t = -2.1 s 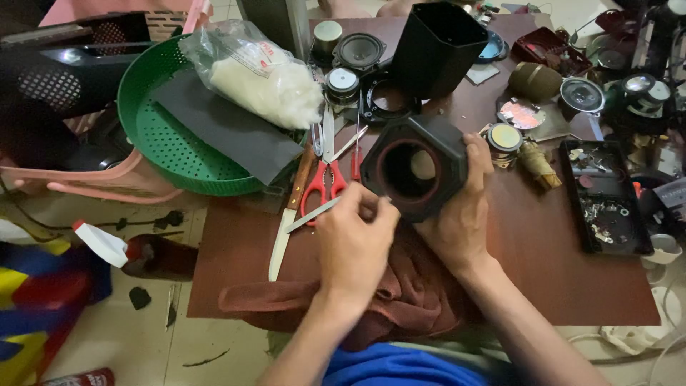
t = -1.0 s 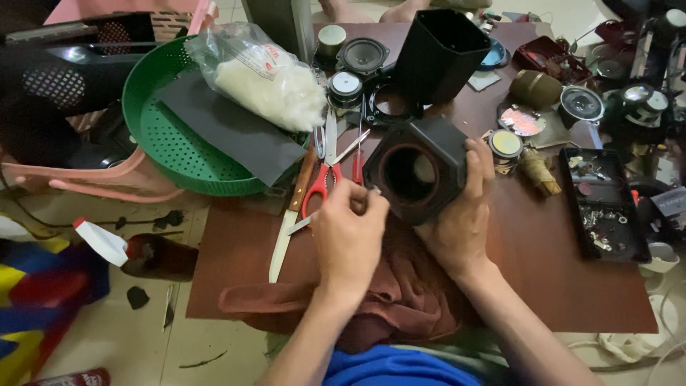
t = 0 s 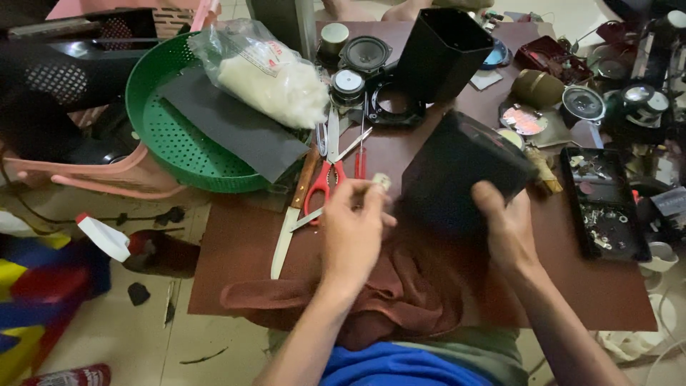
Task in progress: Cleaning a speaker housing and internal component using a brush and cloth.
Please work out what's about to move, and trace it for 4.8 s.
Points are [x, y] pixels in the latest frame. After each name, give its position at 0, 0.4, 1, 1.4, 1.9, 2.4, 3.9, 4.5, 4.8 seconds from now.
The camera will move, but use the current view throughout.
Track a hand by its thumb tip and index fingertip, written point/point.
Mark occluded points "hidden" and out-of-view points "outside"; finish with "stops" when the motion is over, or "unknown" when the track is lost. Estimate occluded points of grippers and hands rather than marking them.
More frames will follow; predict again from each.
black speaker housing with red ring: [463, 176] [456, 163] [450, 167] [442, 158] [442, 157] [465, 153] [442, 160] [443, 169] [466, 139]
razor blade: [381, 182] [388, 168] [434, 192] [401, 136] [427, 157] [383, 157] [393, 190] [385, 183] [397, 166]
left hand: [379, 186]/[381, 188] [384, 173]/[385, 176] [426, 198]/[425, 193] [399, 137]/[393, 144] [428, 155]/[422, 160] [385, 160]/[381, 161] [388, 191]/[386, 190] [379, 189]/[374, 182] [395, 164]/[381, 153]
right hand: [484, 189]/[480, 174] [476, 139]/[456, 163] [430, 214]/[530, 170] [421, 207]/[497, 141] [423, 207]/[502, 141] [459, 192]/[546, 148] [427, 191]/[483, 129] [432, 220]/[502, 161] [435, 189]/[498, 134]

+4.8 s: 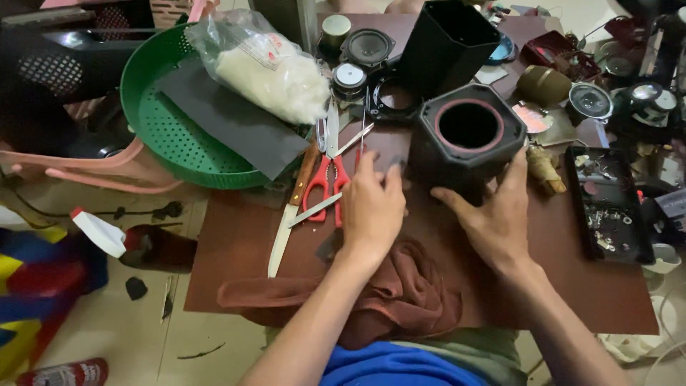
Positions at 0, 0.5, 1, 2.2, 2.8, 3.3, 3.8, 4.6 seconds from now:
blue toothbrush: hidden hidden hidden hidden [277, 183] [209, 212] [211, 212] [215, 213]
spray bottle with white nozzle: [137, 243] [137, 243] [137, 243] [137, 243] [137, 243] [137, 243] [129, 241] [163, 260]
left hand: [395, 165]/[381, 154] [368, 197]/[355, 227] [272, 201]/[261, 197] [279, 212]/[274, 202] [285, 185]/[266, 166] [83, 251]/[77, 261] [161, 233]/[109, 235] [179, 251]/[173, 253]
right hand: [436, 190]/[500, 135] [434, 179]/[518, 130] [458, 192]/[489, 182] [298, 217]/[303, 210] [291, 229]/[288, 208] [233, 231]/[233, 213] [228, 227]/[227, 211] [238, 225]/[239, 215]

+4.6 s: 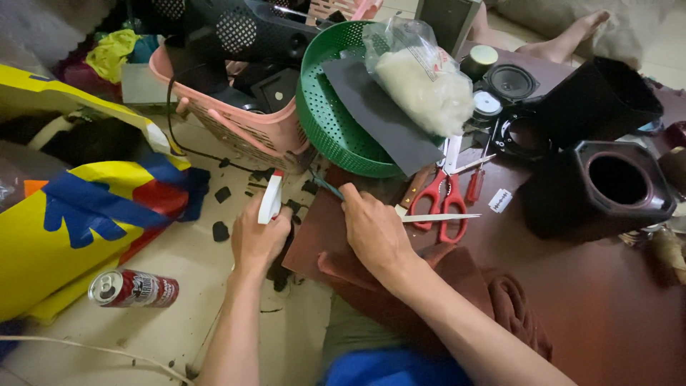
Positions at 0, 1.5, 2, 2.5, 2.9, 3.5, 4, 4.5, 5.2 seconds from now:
black speaker housing with red ring: [596, 191] [596, 191] [596, 191] [596, 191] [596, 191] [575, 192] [577, 187] [585, 186] [576, 187]
blue toothbrush: [330, 188] [331, 189] [425, 208] [583, 204] [608, 186] [576, 202] [537, 193] [552, 208] [556, 180]
spray bottle with white nozzle: [269, 214] [248, 216] [278, 218] [324, 220] stops
left hand: [284, 211]/[276, 212] [270, 199]/[236, 197] [299, 177]/[281, 177] [609, 245]/[577, 234] [606, 213]/[588, 198] [544, 238]/[565, 211] [503, 246]/[525, 212] [515, 254]/[537, 223] [512, 212]/[539, 182]
right hand: [347, 205]/[350, 196] [352, 210]/[354, 196] [458, 251]/[449, 231] [576, 267]/[565, 249] [598, 262]/[643, 267] [563, 228]/outside [566, 231]/outside [563, 223]/outside [558, 230]/[655, 190]

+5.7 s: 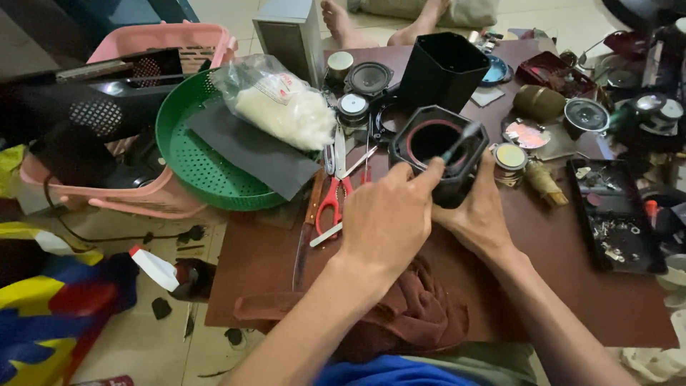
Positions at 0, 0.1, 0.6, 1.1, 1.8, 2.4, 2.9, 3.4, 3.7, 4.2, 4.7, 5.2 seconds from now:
black speaker housing with red ring: [438, 153] [440, 156] [439, 151] [412, 163] [413, 164] [426, 153] [401, 166] [401, 166] [400, 165] [408, 164] [409, 165] [412, 160]
blue toothbrush: [447, 157] [413, 143] [398, 171] [385, 190] [403, 203] hidden hidden [374, 203] [377, 209] [399, 225] [397, 169] [387, 164]
left hand: [410, 180]/[427, 154] [406, 181]/[418, 152] [388, 213]/[400, 181] [370, 208]/[372, 207] [392, 202]/[392, 209] [399, 168]/[400, 165] [392, 206]/[387, 205] [386, 201]/[390, 193] [389, 202]/[388, 182] [408, 208]/[406, 191] [405, 216]/[411, 201] [388, 209]/[396, 197]
right hand: [421, 201]/[465, 150] [423, 206]/[467, 149] [426, 194]/[485, 129] [430, 205]/[447, 142] [432, 200]/[443, 148] [413, 198]/[463, 132] [416, 204]/[437, 144] [425, 204]/[432, 149] [425, 201]/[433, 147] [426, 202]/[446, 141] [429, 203]/[450, 137] [415, 196]/[458, 130]

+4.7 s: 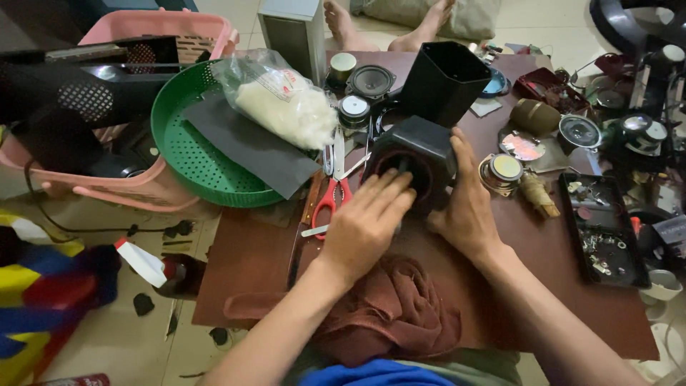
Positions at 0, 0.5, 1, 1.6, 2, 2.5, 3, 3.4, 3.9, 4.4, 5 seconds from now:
black speaker housing with red ring: [413, 165] [416, 160] [417, 160] [414, 162] [410, 163] [414, 159] [414, 158] [423, 154] [439, 163] stops
blue toothbrush: [403, 167] [396, 161] [381, 185] [386, 195] [390, 206] [401, 215] [398, 202] [412, 194] [445, 200] [432, 204] [438, 211]
left hand: [409, 216]/[416, 200] [395, 207]/[404, 196] [388, 203]/[389, 194] [393, 194]/[390, 185] [399, 203]/[393, 195] [418, 204]/[408, 202] [421, 194]/[415, 189] [436, 182]/[429, 176] [470, 189]/[462, 184] [461, 193]/[456, 188] [456, 202]/[447, 197]
right hand: [430, 204]/[458, 138] [417, 196]/[465, 132] [415, 195]/[467, 129] [425, 200]/[457, 135] [428, 206]/[453, 138] [423, 188]/[460, 136] [426, 193]/[459, 134] [427, 185]/[477, 129] [434, 196]/[485, 158] [434, 192]/[494, 153] [431, 201]/[465, 161]

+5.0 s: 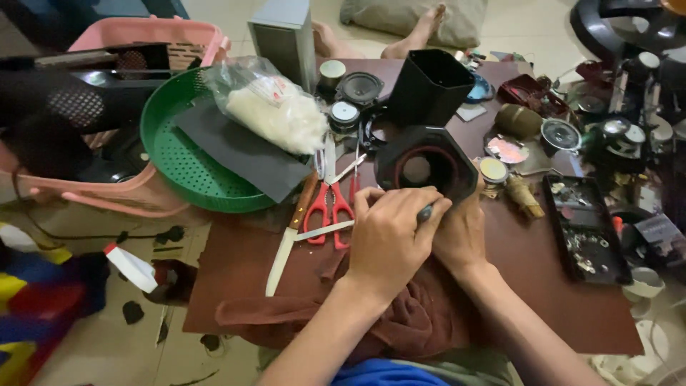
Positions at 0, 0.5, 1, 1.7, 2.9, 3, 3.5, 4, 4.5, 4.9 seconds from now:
black speaker housing with red ring: [427, 169] [423, 189] [416, 179] [408, 178] [408, 177] [407, 177] [409, 177] [400, 180] [412, 178] [423, 163]
blue toothbrush: [426, 212] [410, 228] [425, 223] [400, 216] [391, 201] [395, 203] [392, 208] [389, 215] [388, 220] [410, 219]
left hand: [442, 204]/[434, 200] [430, 233]/[420, 227] [449, 217]/[435, 215] [429, 208]/[421, 204] [417, 185]/[414, 181] [416, 190]/[413, 187] [417, 188]/[419, 188] [412, 202]/[411, 199] [414, 207]/[416, 202] [433, 205]/[432, 195]
right hand: [420, 204]/[452, 166] [411, 229]/[448, 155] [409, 216]/[464, 151] [402, 212]/[456, 146] [404, 212]/[457, 151] [402, 212]/[462, 150] [403, 210]/[460, 149] [410, 221]/[462, 143] [398, 215]/[458, 164] [423, 197]/[470, 156]

